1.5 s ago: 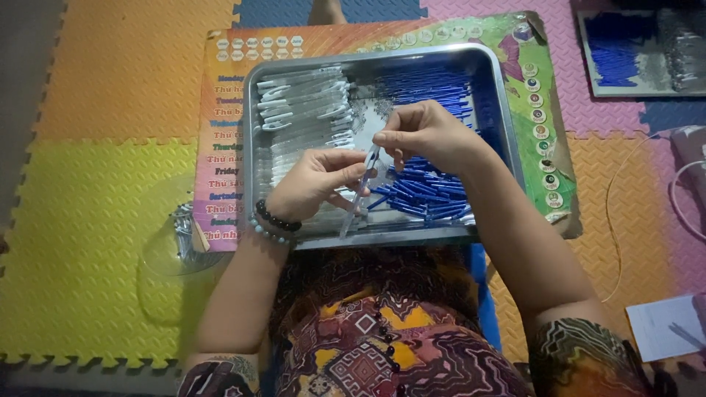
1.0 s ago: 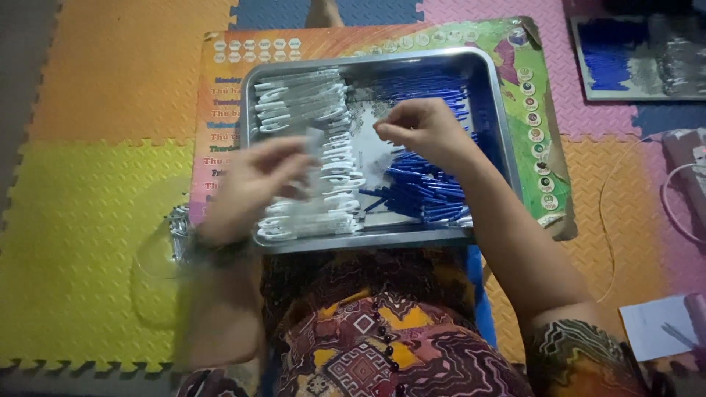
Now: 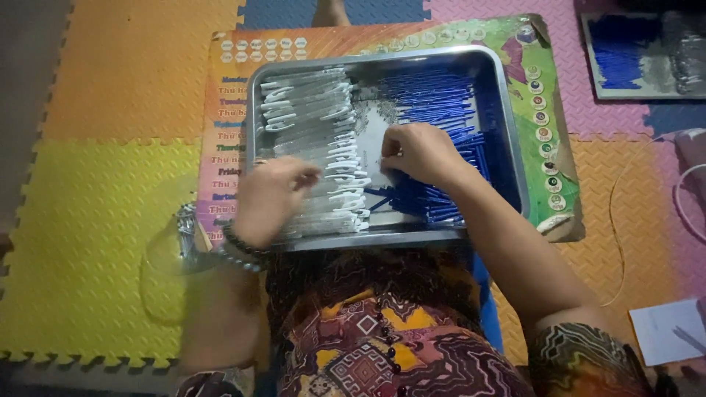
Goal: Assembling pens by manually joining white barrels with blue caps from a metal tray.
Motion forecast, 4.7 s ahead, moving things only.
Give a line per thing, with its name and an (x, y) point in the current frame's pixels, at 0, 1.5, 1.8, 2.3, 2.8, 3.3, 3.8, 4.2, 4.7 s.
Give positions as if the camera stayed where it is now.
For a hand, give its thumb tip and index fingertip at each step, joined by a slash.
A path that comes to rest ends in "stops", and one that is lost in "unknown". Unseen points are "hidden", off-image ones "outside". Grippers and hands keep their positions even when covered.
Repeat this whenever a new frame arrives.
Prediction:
white and clear pen barrel: hidden (355, 147) (352, 148) (354, 148) (361, 159) (345, 136) (345, 138) (349, 142) (355, 146)
thin blue ink refill: hidden hidden (386, 163) (386, 112) (390, 133) hidden hidden hidden hidden
left hand: (304, 183)/(319, 172) (349, 159)/(355, 147) (348, 160)/(353, 146) (347, 161)/(352, 148) (348, 172)/(358, 161) (344, 152)/(347, 138) (342, 152)/(343, 139) (346, 157)/(348, 143) (347, 160)/(350, 146)
right hand: (387, 163)/(388, 156) (391, 126)/(391, 123) (405, 161)/(404, 159) (390, 112)/(386, 108) (395, 123)/(382, 120) (385, 158)/(389, 155) (410, 174)/(408, 165) (398, 119)/(396, 114) (398, 113)/(394, 109)

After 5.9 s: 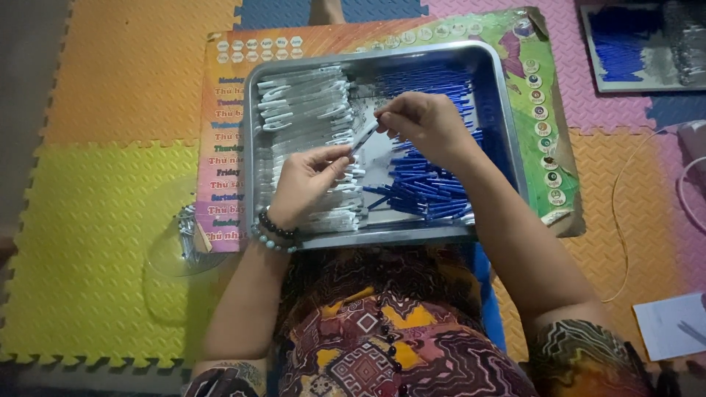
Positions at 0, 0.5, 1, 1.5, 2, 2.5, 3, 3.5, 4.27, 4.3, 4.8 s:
white and clear pen barrel: (355, 147) (356, 150) (356, 151) (161, 158) hidden hidden hidden hidden hidden hidden hidden
white and clear pen barrel: hidden hidden hidden hidden hidden hidden (329, 139) (316, 129) (340, 147) (340, 147) (347, 150)
thin blue ink refill: hidden hidden hidden hidden hidden hidden (368, 114) (376, 140) (379, 107) (379, 103) (368, 109)
left hand: (347, 161)/(350, 148) (347, 163)/(351, 149) (349, 163)/(352, 151) (166, 183)/(160, 171) (179, 161)/(172, 149) (318, 180)/(322, 172) (326, 146)/(327, 135) (313, 135)/(313, 119) (341, 154)/(336, 128) (343, 155)/(338, 128) (350, 157)/(349, 131)
right hand: (387, 118)/(380, 117) (386, 119)/(385, 126) (387, 120)/(379, 120) (411, 124)/(407, 125) (410, 123)/(411, 122) (392, 116)/(390, 110) (393, 101)/(394, 102) (396, 138)/(396, 134) (389, 123)/(385, 114) (389, 120)/(385, 112) (372, 123)/(371, 115)

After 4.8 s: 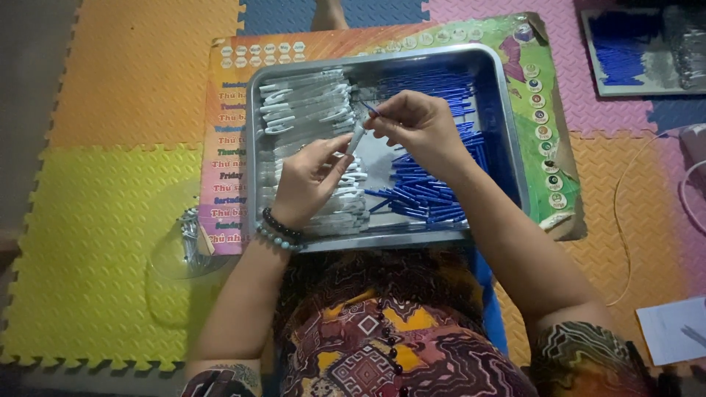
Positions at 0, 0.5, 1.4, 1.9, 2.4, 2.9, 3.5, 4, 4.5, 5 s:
white and clear pen barrel: (349, 150) (351, 151) (348, 149) (347, 150) (352, 146) (335, 136) (351, 149) (352, 147) stops
thin blue ink refill: (370, 109) (363, 119) (374, 125) (376, 118) hidden hidden hidden hidden hidden hidden
left hand: (352, 158)/(351, 131) (352, 157)/(353, 133) (346, 157)/(351, 134) (345, 155)/(350, 134) (350, 155)/(353, 137) (335, 143)/(337, 124) (349, 159)/(353, 137) (349, 154)/(355, 138) (348, 149)/(354, 133) (344, 154)/(347, 144)
right hand: (374, 123)/(373, 115) (369, 127)/(367, 120) (385, 106)/(389, 109) (388, 98)/(392, 100) (375, 117)/(362, 117) (377, 199)/(379, 188) (392, 106)/(402, 93) (389, 109)/(389, 107) (378, 125)/(378, 125) (387, 114)/(382, 115)

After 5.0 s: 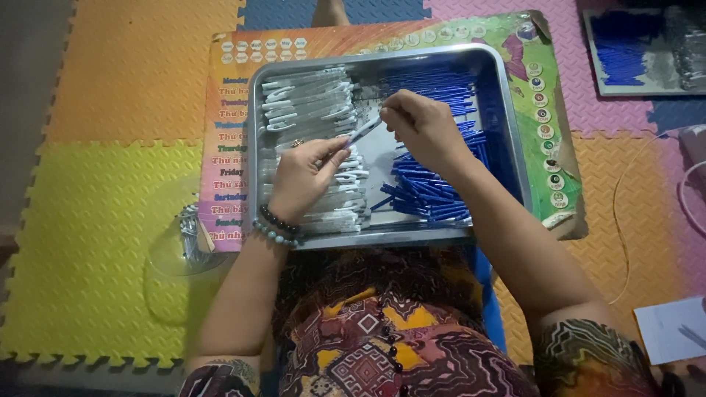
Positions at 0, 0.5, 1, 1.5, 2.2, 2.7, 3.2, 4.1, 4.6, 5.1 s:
white and clear pen barrel: (352, 140) (353, 143) (354, 144) (358, 145) (156, 178) hidden hidden hidden hidden hidden
white and clear pen barrel: hidden hidden hidden hidden hidden hidden hidden (346, 132) (368, 149) (348, 138)
left hand: (344, 151)/(347, 141) (347, 154)/(353, 143) (348, 151)/(354, 142) (350, 154)/(354, 143) (166, 196)/(159, 194) (194, 162)/(184, 155) (299, 210)/(306, 204) (354, 134)/(345, 117) (371, 152)/(370, 131) (344, 128)/(346, 105)
right hand: (388, 111)/(382, 112) (389, 113)/(387, 121) (388, 110)/(389, 122) (387, 104)/(391, 132) (409, 136)/(408, 135) (411, 139)/(412, 139) (396, 146)/(396, 141) (380, 111)/(380, 100) (377, 121)/(378, 113) (412, 138)/(410, 136)

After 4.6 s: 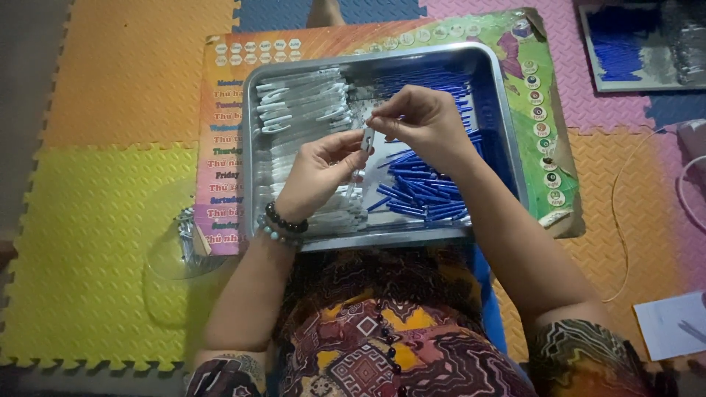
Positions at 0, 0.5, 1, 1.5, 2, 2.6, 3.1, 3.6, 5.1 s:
white and clear pen barrel: (365, 150) (346, 139) (343, 137) (351, 143) (347, 151) (315, 133) (338, 151) (341, 157) (351, 157)
thin blue ink refill: hidden hidden (384, 102) (371, 126) (370, 132) hidden hidden hidden hidden
blue pen cap piece: hidden hidden hidden hidden hidden (377, 206) (372, 129) stops
left hand: (368, 153)/(367, 133) (341, 129)/(343, 107) (344, 134)/(346, 118) (353, 149)/(359, 128) (355, 146)/(363, 131) (308, 121)/(312, 86) (342, 136)/(345, 116) (349, 142)/(353, 124) (353, 154)/(362, 133)
right hand: (374, 122)/(375, 114) (409, 139)/(408, 136) (392, 102)/(387, 97) (374, 117)/(378, 115) (383, 123)/(366, 98) (385, 211)/(381, 202) (387, 136)/(386, 127) (387, 130)/(383, 120) (385, 114)/(383, 108)

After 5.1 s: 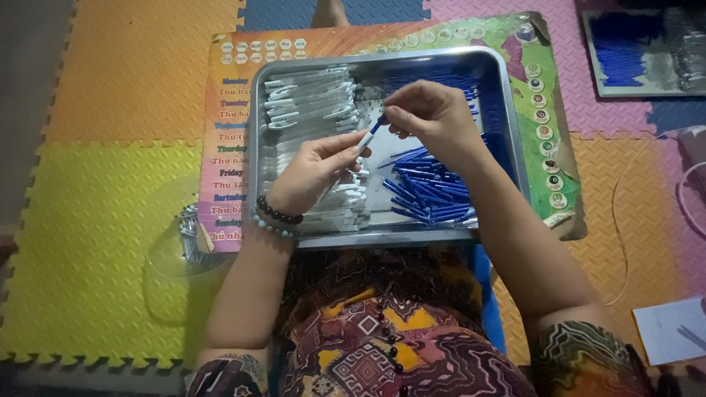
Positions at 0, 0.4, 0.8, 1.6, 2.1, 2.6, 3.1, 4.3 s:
white and clear pen barrel: (353, 154) (354, 153) (361, 144) stops
blue pen cap piece: (378, 124) (380, 122) (390, 105) stops
left hand: (356, 151)/(364, 131) (356, 150)/(363, 129) (357, 162)/(365, 136) stops
right hand: (388, 111)/(386, 105) (391, 111)/(383, 106) (401, 95)/(397, 87) (403, 95)/(403, 93) (400, 101)/(397, 94) (402, 99)/(399, 93) (406, 102)/(399, 93) (398, 99)/(396, 86)

